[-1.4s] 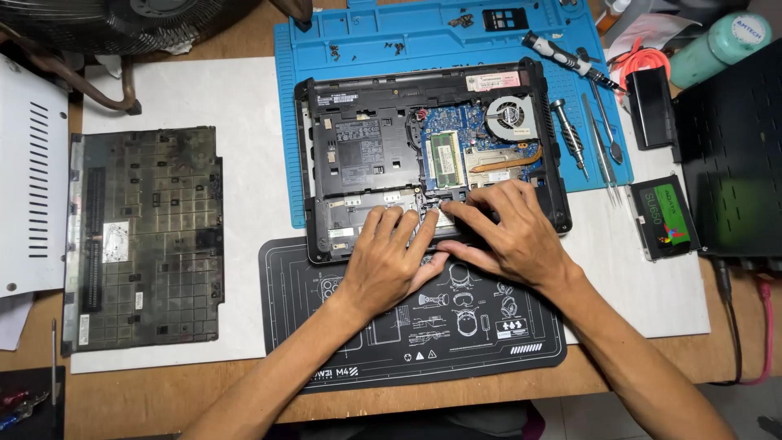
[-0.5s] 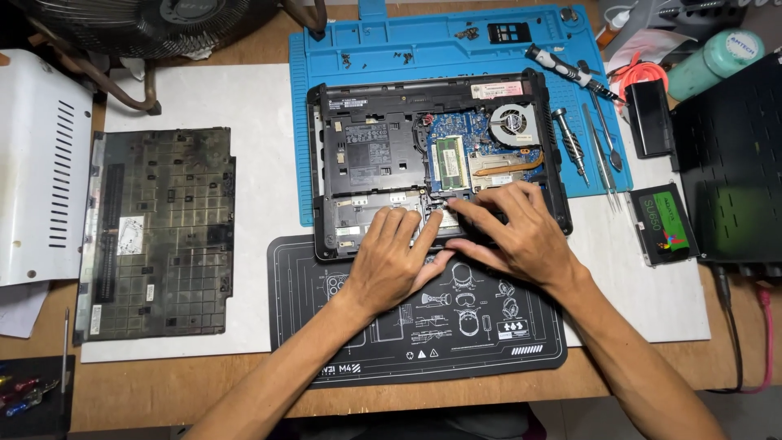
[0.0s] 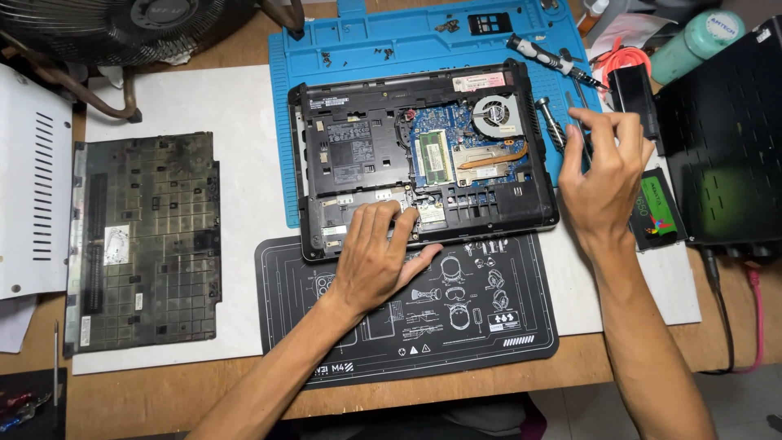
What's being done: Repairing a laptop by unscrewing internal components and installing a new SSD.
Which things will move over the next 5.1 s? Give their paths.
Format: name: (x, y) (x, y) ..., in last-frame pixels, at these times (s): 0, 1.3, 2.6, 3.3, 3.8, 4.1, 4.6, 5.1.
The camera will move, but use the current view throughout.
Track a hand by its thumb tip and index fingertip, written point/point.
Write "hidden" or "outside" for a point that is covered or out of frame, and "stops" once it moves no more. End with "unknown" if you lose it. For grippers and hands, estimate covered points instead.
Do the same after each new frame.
black and silver precision screwdriver: (551, 126) (551, 126) (551, 126) (548, 121) (523, 25) (417, 44) (411, 74) (417, 74)
left hand: (441, 243)/(411, 213) (434, 245)/(418, 214) (440, 245)/(415, 214) (442, 245)/(419, 214) (438, 247)/(420, 227) (425, 234)/(407, 225) (321, 95)/(326, 97) (302, 60)/(316, 63)
right hand: (572, 128)/(573, 113) (546, 140)/(560, 123) (566, 103)/(559, 108) (550, 128)/(557, 132) (532, 66)/(540, 50) (420, 66)/(433, 48) (410, 88)/(422, 79) (413, 93)/(427, 84)

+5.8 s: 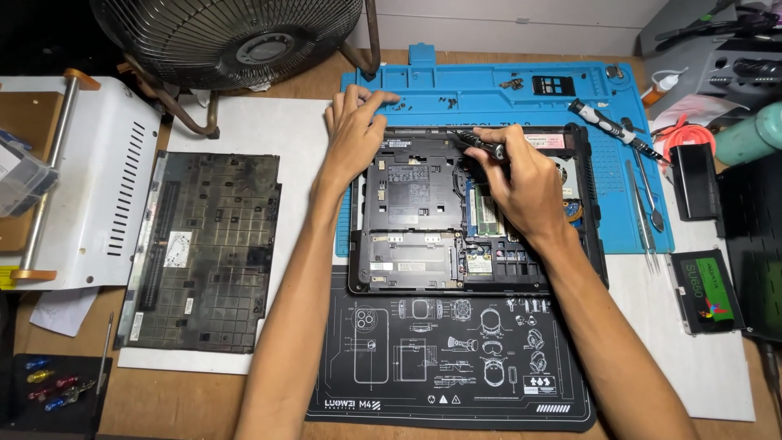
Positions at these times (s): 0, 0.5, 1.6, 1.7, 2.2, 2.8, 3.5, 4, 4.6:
black and silver precision screwdriver: (480, 144) (480, 144) (483, 144) (482, 143) (515, 122) (514, 124) (519, 130) (534, 123) (550, 118)
tiny black screw: hidden hidden hidden hidden (423, 100) (451, 111) (459, 118) (479, 112) (502, 125)
left hand: (374, 120)/(398, 101) (377, 121)/(401, 107) (402, 107)/(400, 110) (401, 105)/(399, 109) (424, 104)/(428, 98) (449, 113)/(450, 105) (452, 121)/(452, 107) (436, 136)/(438, 110) (430, 143)/(437, 131)
right hand: (473, 151)/(486, 142) (474, 151)/(486, 142) (477, 152)/(487, 143) (477, 154)/(487, 143) (511, 126)/(528, 117) (513, 128)/(532, 121) (514, 131)/(531, 127) (532, 122)/(548, 118) (544, 116)/(558, 111)

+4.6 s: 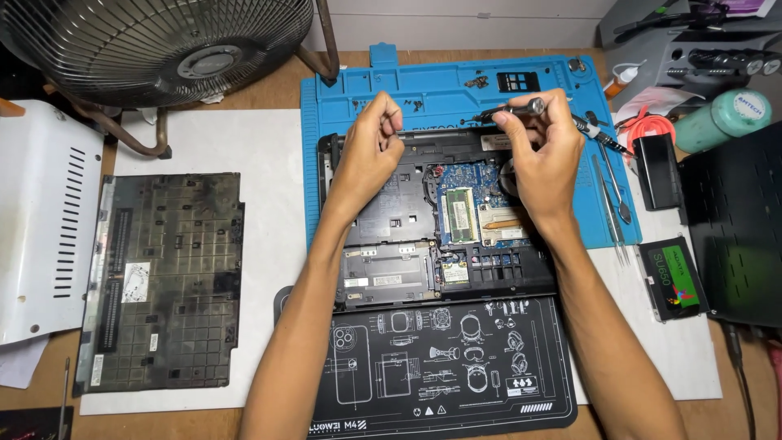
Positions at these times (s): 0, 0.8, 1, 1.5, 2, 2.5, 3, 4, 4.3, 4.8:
black and silver precision screwdriver: (510, 112) (505, 105) (500, 102) (498, 98) (490, 100) (490, 100) (488, 100) (487, 101) (493, 107) (499, 105)
left hand: (392, 143)/(398, 130) (391, 116)/(407, 122) (390, 112)/(406, 120) (391, 112)/(405, 120) (391, 112)/(407, 119) (390, 111)/(406, 120) (390, 111)/(404, 120) (371, 102)/(392, 112) (339, 111)/(351, 105) (342, 121)/(351, 95)
right hand: (504, 110)/(516, 104) (504, 112)/(519, 83) (497, 112)/(515, 91) (500, 116)/(519, 75) (509, 114)/(505, 79) (509, 114)/(507, 77) (505, 117)/(503, 77) (487, 122)/(501, 79) (482, 119)/(508, 97) (493, 114)/(518, 94)

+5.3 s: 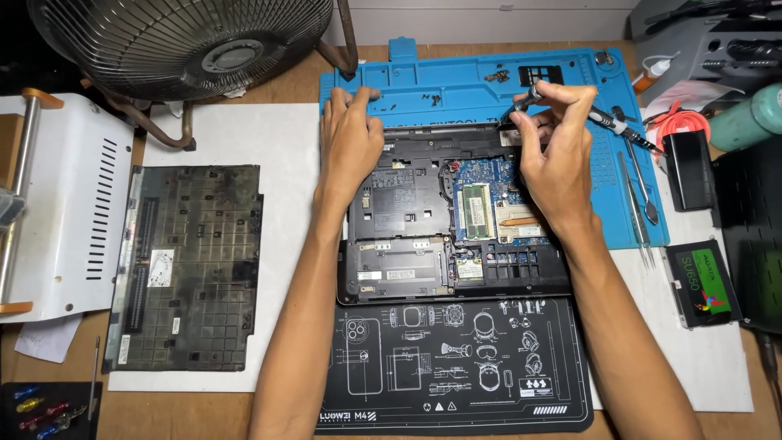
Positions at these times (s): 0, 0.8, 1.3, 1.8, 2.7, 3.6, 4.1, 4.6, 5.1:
black and silver precision screwdriver: (522, 104) (516, 108) (516, 108) (516, 107) (515, 109) (525, 104) (533, 102) (498, 130) (496, 132)
left hand: (365, 122)/(375, 95) (366, 122)/(373, 96) (365, 121)/(371, 98) (366, 120)/(373, 98) (364, 112)/(374, 97) (429, 134)/(430, 137) (440, 145)/(439, 127) (444, 148)/(440, 133) (444, 150)/(442, 135)
right hand: (518, 114)/(542, 92) (515, 117)/(535, 95) (515, 117)/(535, 95) (514, 118)/(534, 95) (511, 120)/(530, 97) (517, 119)/(541, 88) (522, 111)/(535, 86) (487, 142)/(498, 116) (488, 144)/(498, 120)

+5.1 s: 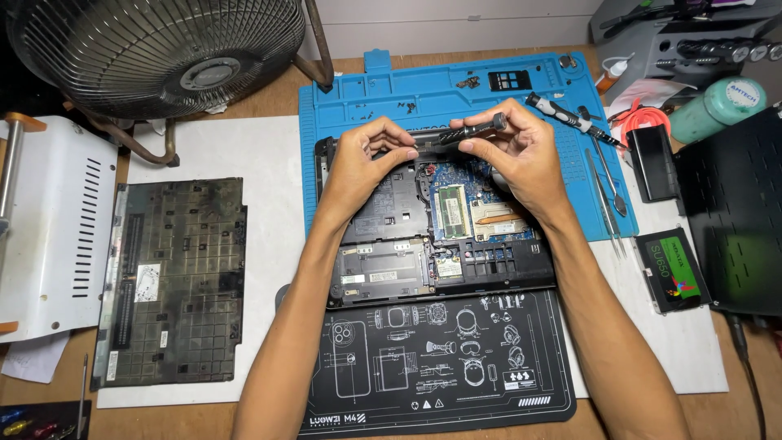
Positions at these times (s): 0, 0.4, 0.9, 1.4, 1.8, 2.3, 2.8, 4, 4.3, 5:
black and silver precision screwdriver: (466, 132) (465, 132) (480, 118) (492, 113) (429, 106) (389, 98) (392, 102) (381, 109) stops
tiny black screw: (415, 147) (416, 147) (433, 132) (446, 132) (397, 140) hidden hidden hidden hidden hidden
left hand: (418, 152)/(416, 138) (418, 152)/(416, 137) (419, 141)/(403, 108) (346, 118)/(352, 118) (336, 118)/(348, 116) (346, 134)/(360, 129) (346, 130)/(360, 126) (346, 128)/(359, 127) (346, 128)/(359, 127) (342, 131)/(353, 116)
right hand: (458, 143)/(466, 120) (458, 141)/(469, 120) (467, 128)/(477, 108) (482, 120)/(494, 101) (420, 119)/(424, 99) (378, 118)/(386, 107) (384, 119)/(390, 105) (375, 94)/(384, 83) (375, 94)/(390, 83) (366, 109)/(381, 82)

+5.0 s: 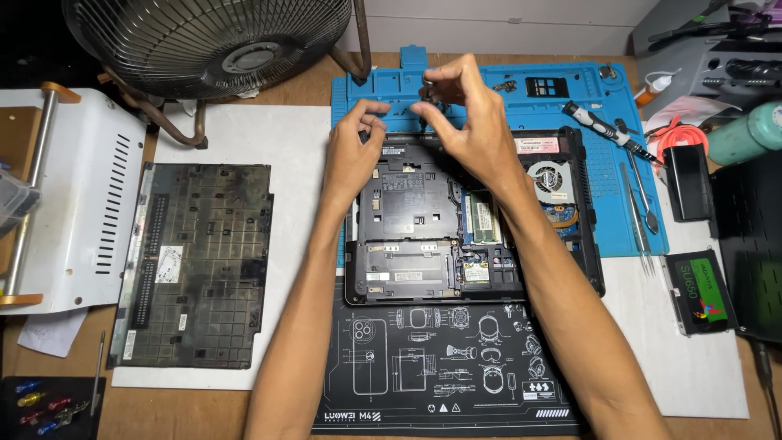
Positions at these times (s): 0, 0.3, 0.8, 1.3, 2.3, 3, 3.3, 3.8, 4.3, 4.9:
black and silver precision screwdriver: (426, 105) (423, 101) (423, 93) (422, 103) (417, 109) (417, 107) (421, 107) (422, 102) (422, 102) (444, 89)
left hand: (378, 126)/(390, 113) (379, 127)/(391, 114) (369, 119)/(384, 111) (371, 119)/(387, 115) (372, 119)/(386, 111) (382, 121)/(390, 113) (382, 121)/(392, 117) (378, 112)/(391, 114) (377, 112)/(391, 114) (383, 106)/(393, 99)
right hand: (412, 107)/(430, 80) (413, 117)/(426, 77) (412, 108)/(428, 97) (414, 110)/(417, 96) (417, 122)/(413, 108) (416, 112)/(412, 96) (418, 110)/(418, 99) (421, 103)/(418, 94) (419, 103)/(417, 96) (438, 91)/(440, 87)

